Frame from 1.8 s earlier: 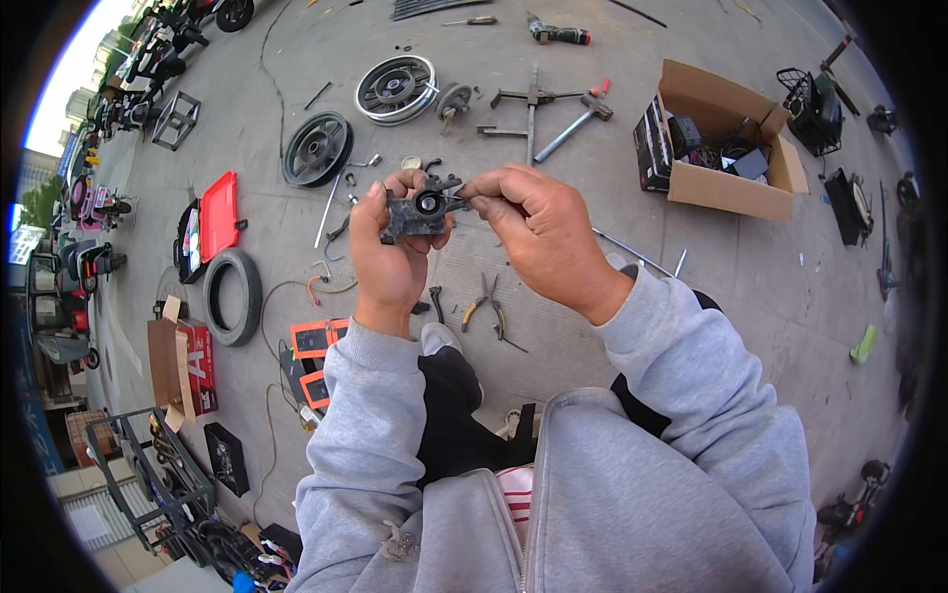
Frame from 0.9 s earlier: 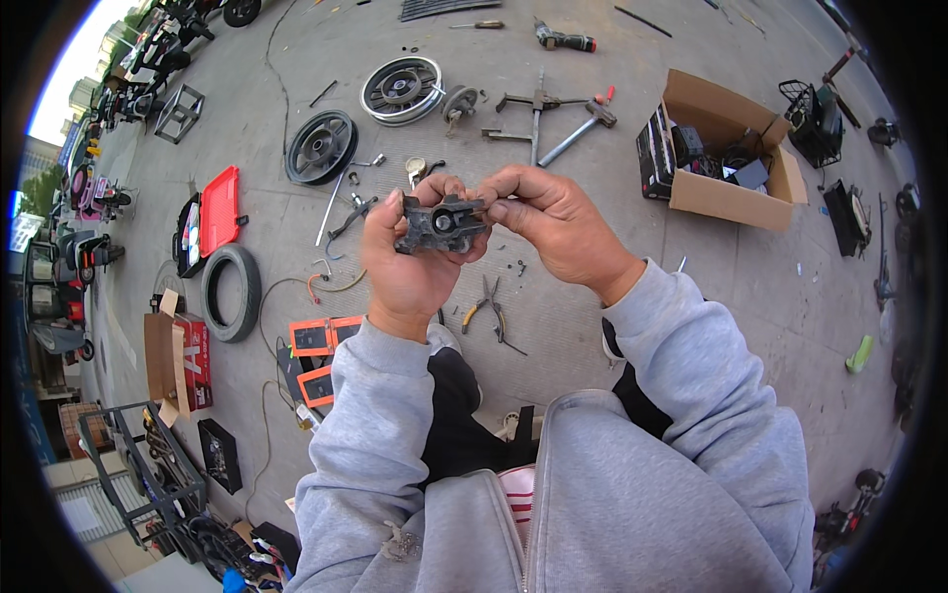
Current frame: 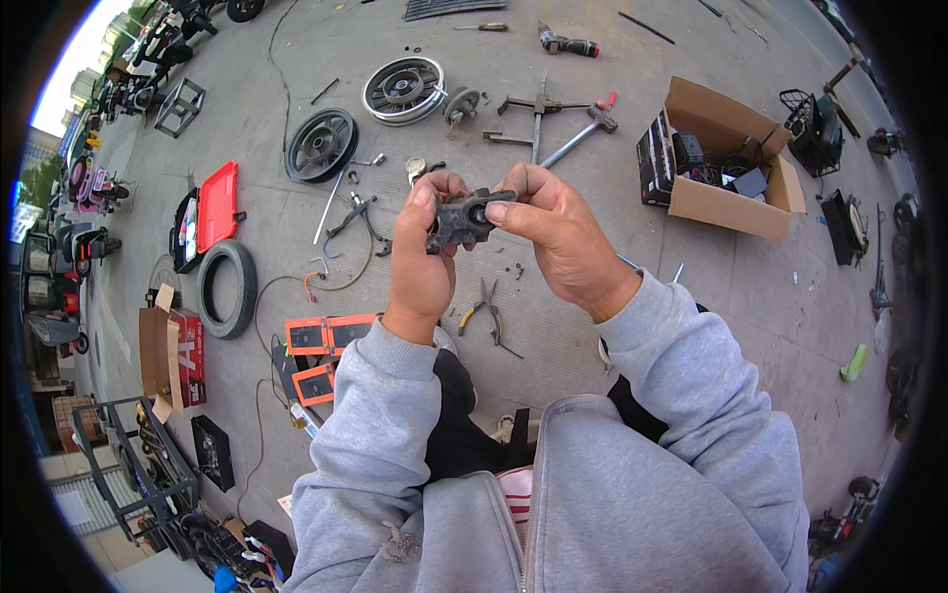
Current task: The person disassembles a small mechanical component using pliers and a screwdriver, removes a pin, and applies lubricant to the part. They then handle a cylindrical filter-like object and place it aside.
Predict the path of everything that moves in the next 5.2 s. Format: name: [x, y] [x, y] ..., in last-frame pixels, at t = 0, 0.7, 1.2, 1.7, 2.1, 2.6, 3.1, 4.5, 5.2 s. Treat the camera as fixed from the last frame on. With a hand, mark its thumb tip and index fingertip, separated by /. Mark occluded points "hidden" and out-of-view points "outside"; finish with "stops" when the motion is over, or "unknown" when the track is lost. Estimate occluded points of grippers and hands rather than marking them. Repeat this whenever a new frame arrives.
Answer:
black brake master cylinder housing: [464, 219] [461, 220] [410, 204] [429, 209] [437, 208] [450, 201] [438, 205] [426, 202] [426, 216]
small red-handled screwdriver: hidden hidden [522, 198] [545, 177] [495, 201] hidden hidden hidden hidden
left hand: [412, 192]/[462, 187] [408, 190]/[456, 187] [357, 182]/[413, 173] [378, 180]/[425, 181] [388, 182]/[424, 180] [411, 190]/[425, 184] [396, 180]/[426, 191] [373, 184]/[412, 167] [382, 185]/[432, 185]
right hand: [495, 208]/[509, 208] [500, 210]/[526, 215] [532, 197]/[552, 204] [547, 193]/[567, 187] [537, 215]/[510, 193] [531, 227]/[502, 202] [517, 224]/[503, 205] [516, 217]/[493, 187] [508, 218]/[487, 204]

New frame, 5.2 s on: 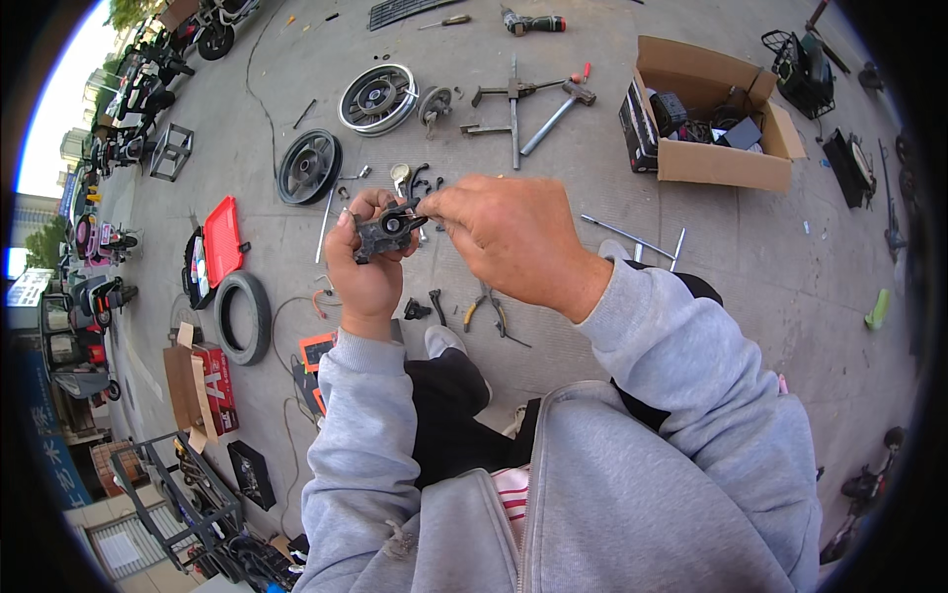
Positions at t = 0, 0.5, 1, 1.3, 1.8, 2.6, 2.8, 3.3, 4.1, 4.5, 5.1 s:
black brake master cylinder housing: [385, 231] [390, 223] [401, 229] [405, 232] [400, 241] [408, 238] [412, 239] [414, 232] [421, 231] [420, 224] [423, 218]
small red-handled screwdriver: hidden hidden hidden hidden [442, 236] [454, 234] [457, 233] [460, 225] [469, 220] [465, 214] [459, 211]
left hand: [337, 211]/[388, 200] [337, 208]/[386, 190] [349, 209]/[396, 193] [356, 205]/[405, 202] [354, 214]/[403, 215] [363, 209]/[418, 211] [369, 208]/[423, 213] [371, 207]/[415, 213] [378, 206]/[414, 212] [381, 205]/[411, 209] [406, 211]/[398, 206]
right hand: [457, 221]/[434, 211] [477, 222]/[451, 208] [491, 236]/[464, 220] [488, 239]/[461, 225] [469, 238]/[460, 232] [465, 234]/[455, 235] [468, 234]/[455, 237] [473, 229]/[462, 228] [480, 225]/[469, 219] [485, 217]/[473, 211] [499, 211]/[479, 205]

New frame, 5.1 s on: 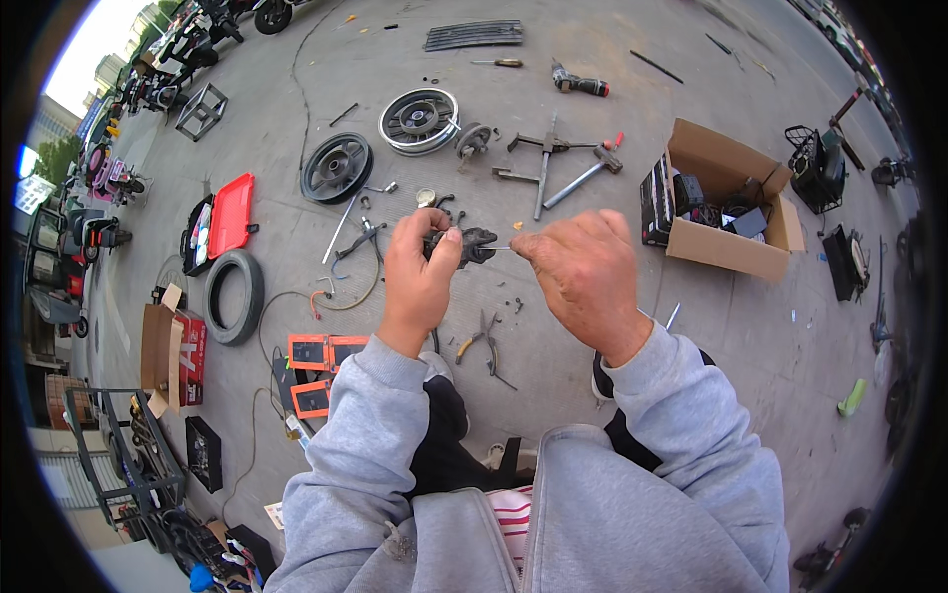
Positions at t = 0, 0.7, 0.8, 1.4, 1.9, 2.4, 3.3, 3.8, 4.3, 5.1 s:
black brake master cylinder housing: [465, 246] [474, 251] [476, 253] [470, 240] [473, 231] [472, 231] [475, 246] [487, 242] [485, 252] [477, 246]
small red-handled screwdriver: [508, 248] [506, 252] [507, 254] [518, 244] [516, 233] [504, 241] [511, 232] [515, 227] [526, 225] [544, 221]
left hand: [453, 235]/[443, 229] [453, 235]/[460, 239] [452, 233]/[463, 238] [443, 223]/[460, 222] [482, 244]/[468, 226] [483, 245]/[480, 220] [496, 272]/[470, 236] [508, 260]/[487, 224] [498, 289]/[482, 233] [490, 285]/[478, 212]
right hand: [542, 256]/[527, 246] [519, 261]/[517, 254] [514, 261]/[514, 258] [520, 253]/[516, 242] [530, 248]/[523, 233] [514, 239]/[507, 243] [521, 250]/[500, 223] [519, 232]/[506, 212] [533, 250]/[510, 226] [535, 228]/[519, 205]

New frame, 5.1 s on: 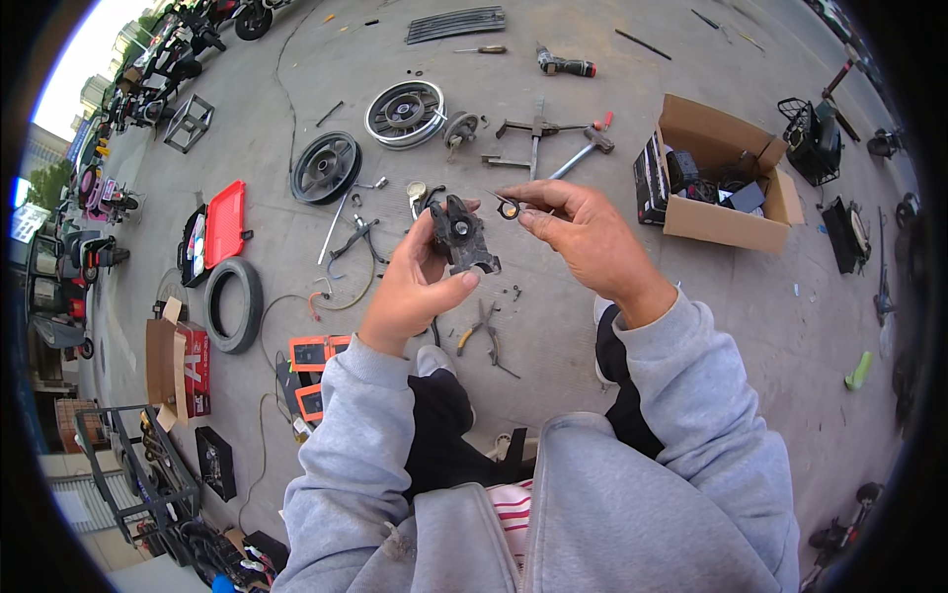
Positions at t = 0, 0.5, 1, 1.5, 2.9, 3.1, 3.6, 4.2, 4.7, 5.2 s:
black brake master cylinder housing: [462, 237] [476, 242] [480, 245] [469, 254] [462, 278] [445, 263] [442, 268] [447, 270] [436, 271] [442, 276]
small red-handled screwdriver: [530, 208] [530, 215] hidden hidden [494, 270] [504, 253] [521, 239] [520, 244] [519, 249] [480, 260]
small black rubber ring seal: [508, 209] [508, 214] [500, 223] [502, 237] hidden hidden hidden hidden hidden hidden
left hand: [477, 277]/[463, 203] [487, 285]/[478, 202] [480, 286]/[486, 219] [463, 287]/[480, 234] [447, 259]/[468, 258] [428, 244]/[456, 243] [419, 240]/[460, 242] [429, 241]/[463, 251] [418, 238]/[459, 247] [426, 242]/[459, 257]
right hand: [522, 215]/[503, 193] [520, 229]/[519, 205] [547, 236]/[520, 214] [545, 238]/[526, 218] [517, 269]/[504, 268] [514, 257]/[497, 253] [522, 247]/[510, 239] [518, 279]/[499, 264] [528, 253]/[510, 248] [519, 277]/[497, 263]

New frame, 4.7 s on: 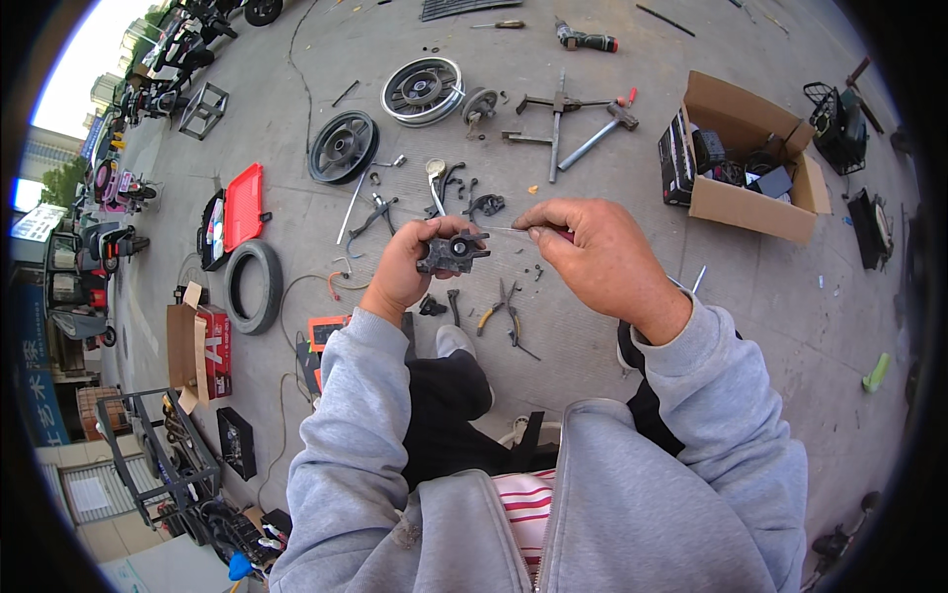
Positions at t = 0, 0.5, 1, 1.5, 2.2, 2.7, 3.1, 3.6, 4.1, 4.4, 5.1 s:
black brake master cylinder housing: [450, 254] [457, 259] [453, 255] [439, 269] [447, 249] [449, 274] [443, 258] [451, 257] [446, 261] [433, 250] [376, 223]
small red-handled screwdriver: [536, 231] [495, 243] [495, 248] [495, 254] [479, 240] [511, 266] [493, 242] [484, 247] [477, 247] [526, 225] [528, 258]
left hand: [432, 220]/[474, 229] [440, 223]/[475, 238] [430, 219]/[470, 231] [416, 228]/[467, 241] [413, 218]/[459, 220] [419, 237]/[470, 251] [413, 226]/[461, 235] [422, 227]/[462, 233] [414, 231]/[463, 234] [395, 229]/[452, 224] [346, 218]/[376, 198]
right hand: [545, 236]/[527, 230] [535, 261]/[513, 246] [523, 261]/[496, 240] [517, 262]/[490, 258] [517, 261]/[493, 244] [530, 268]/[496, 264] [532, 261]/[506, 242] [522, 272]/[499, 249] [513, 261]/[490, 246] [525, 230]/[502, 217] [538, 267]/[527, 254]

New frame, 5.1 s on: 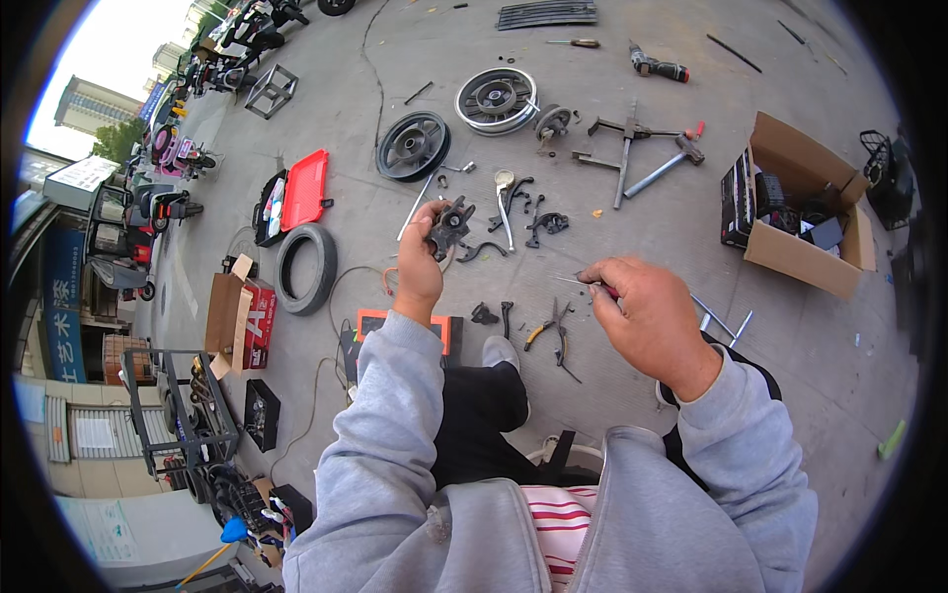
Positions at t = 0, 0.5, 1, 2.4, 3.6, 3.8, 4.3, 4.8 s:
black brake master cylinder housing: [447, 228] [435, 230] [433, 230] [421, 233] [436, 238] [439, 240] [372, 234] [355, 261]
small red-handled screwdriver: [594, 285] [585, 302] [584, 308] [578, 313] [577, 318] [578, 319] [634, 264] [628, 315]
left hand: [419, 219]/[450, 203] [406, 221]/[440, 203] [402, 221]/[436, 210] [390, 220]/[424, 207] [409, 223]/[444, 214] [410, 221]/[447, 216] [330, 240]/[378, 207] [331, 251]/[356, 234]
right hand: [603, 295]/[594, 281] [603, 318]/[600, 304] [603, 319]/[602, 311] [607, 330]/[606, 325] [607, 331]/[606, 328] [606, 330]/[607, 327] [638, 272]/[638, 271] [623, 323]/[630, 321]

